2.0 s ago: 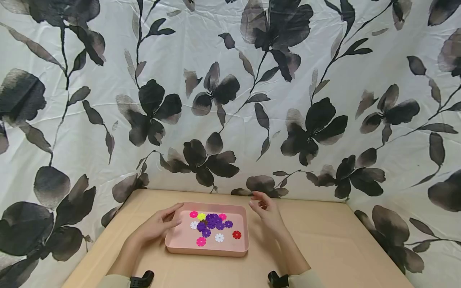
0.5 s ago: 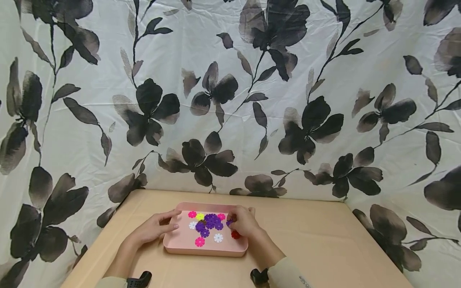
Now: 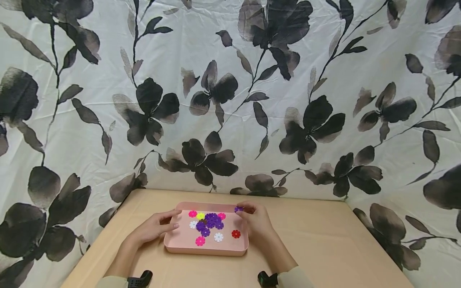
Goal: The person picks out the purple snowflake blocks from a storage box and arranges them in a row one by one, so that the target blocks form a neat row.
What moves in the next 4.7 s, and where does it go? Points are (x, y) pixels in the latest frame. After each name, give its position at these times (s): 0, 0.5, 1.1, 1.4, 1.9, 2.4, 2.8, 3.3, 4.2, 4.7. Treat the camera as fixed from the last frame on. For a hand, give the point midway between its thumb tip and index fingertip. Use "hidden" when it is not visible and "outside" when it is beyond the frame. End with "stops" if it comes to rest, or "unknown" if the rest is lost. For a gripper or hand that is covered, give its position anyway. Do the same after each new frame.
purple snowflake block: (238, 210) (252, 209) (255, 220) (256, 221) (255, 222) (255, 222) (257, 218) stops
right hand: (236, 210) (249, 210) (252, 223) (253, 224) (253, 224) (253, 222) (249, 204) (227, 204) (219, 221) (220, 222)

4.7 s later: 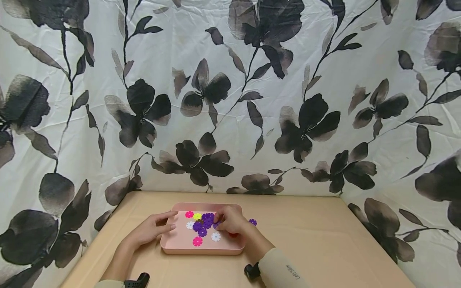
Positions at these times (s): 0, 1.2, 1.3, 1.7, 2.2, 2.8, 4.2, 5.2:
purple snowflake block: (216, 226) (224, 215) (228, 213) (240, 211) (254, 214) (260, 219) (261, 222) (262, 223)
right hand: (214, 228) (221, 217) (224, 215) (238, 212) (253, 216) (259, 220) (260, 222) (222, 210)

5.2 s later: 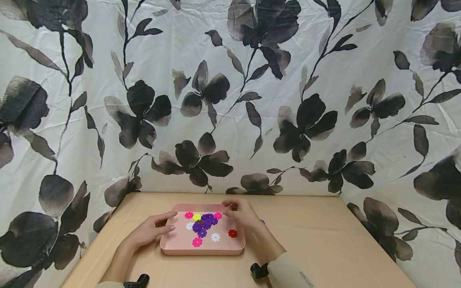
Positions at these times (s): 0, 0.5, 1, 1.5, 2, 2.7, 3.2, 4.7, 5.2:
purple snowflake block: (207, 222) (207, 222) (207, 222) (207, 221) (207, 222) (208, 221) (216, 214) (264, 212) (269, 217)
right hand: (222, 210) (210, 215) (204, 218) (204, 223) (205, 226) (206, 224) (213, 216) (263, 213) (268, 220)

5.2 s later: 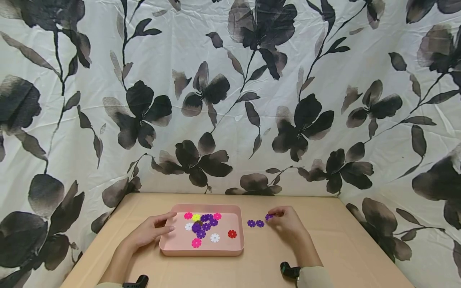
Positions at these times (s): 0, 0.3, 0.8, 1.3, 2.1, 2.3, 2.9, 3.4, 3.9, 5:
purple snowflake block: (269, 217) (269, 221) (268, 222) (265, 229) stops
purple snowflake block: (214, 222) (214, 222) (214, 222) (214, 222) (214, 222) (214, 222) (214, 222) (214, 222) (210, 224) (206, 228)
right hand: (267, 220) (267, 224) (267, 224) (264, 216) (244, 210) (237, 209) (217, 216) (210, 219) (207, 227) (202, 229)

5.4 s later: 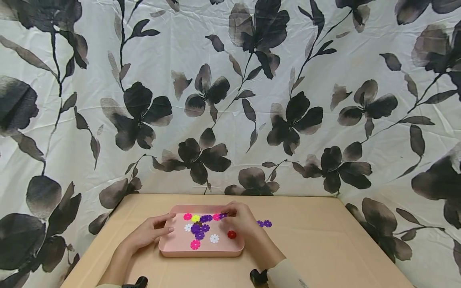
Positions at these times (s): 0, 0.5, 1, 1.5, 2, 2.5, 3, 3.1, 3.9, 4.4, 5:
purple snowflake block: (223, 215) (240, 209) (252, 205) (262, 207) (270, 210) (275, 215) stops
right hand: (219, 217) (238, 211) (251, 206) (261, 208) (271, 212) (274, 217) (275, 218) (275, 218) (265, 205) (244, 204) (215, 214)

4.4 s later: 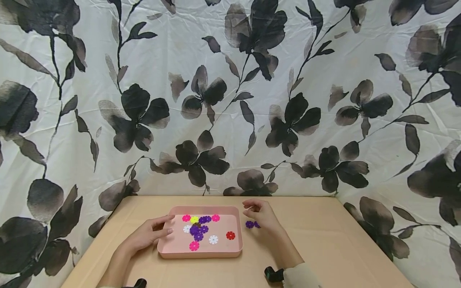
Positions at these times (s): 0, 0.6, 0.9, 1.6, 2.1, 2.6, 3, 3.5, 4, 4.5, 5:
purple snowflake block: (204, 229) (204, 229) (204, 229) (203, 231) (207, 228) (222, 215) (237, 209) (254, 206) (267, 209) (276, 213) (281, 219)
right hand: (242, 209) (211, 218) (203, 225) (201, 234) (203, 232) (219, 216) (236, 209) (253, 206) (267, 210) (276, 215) (282, 221)

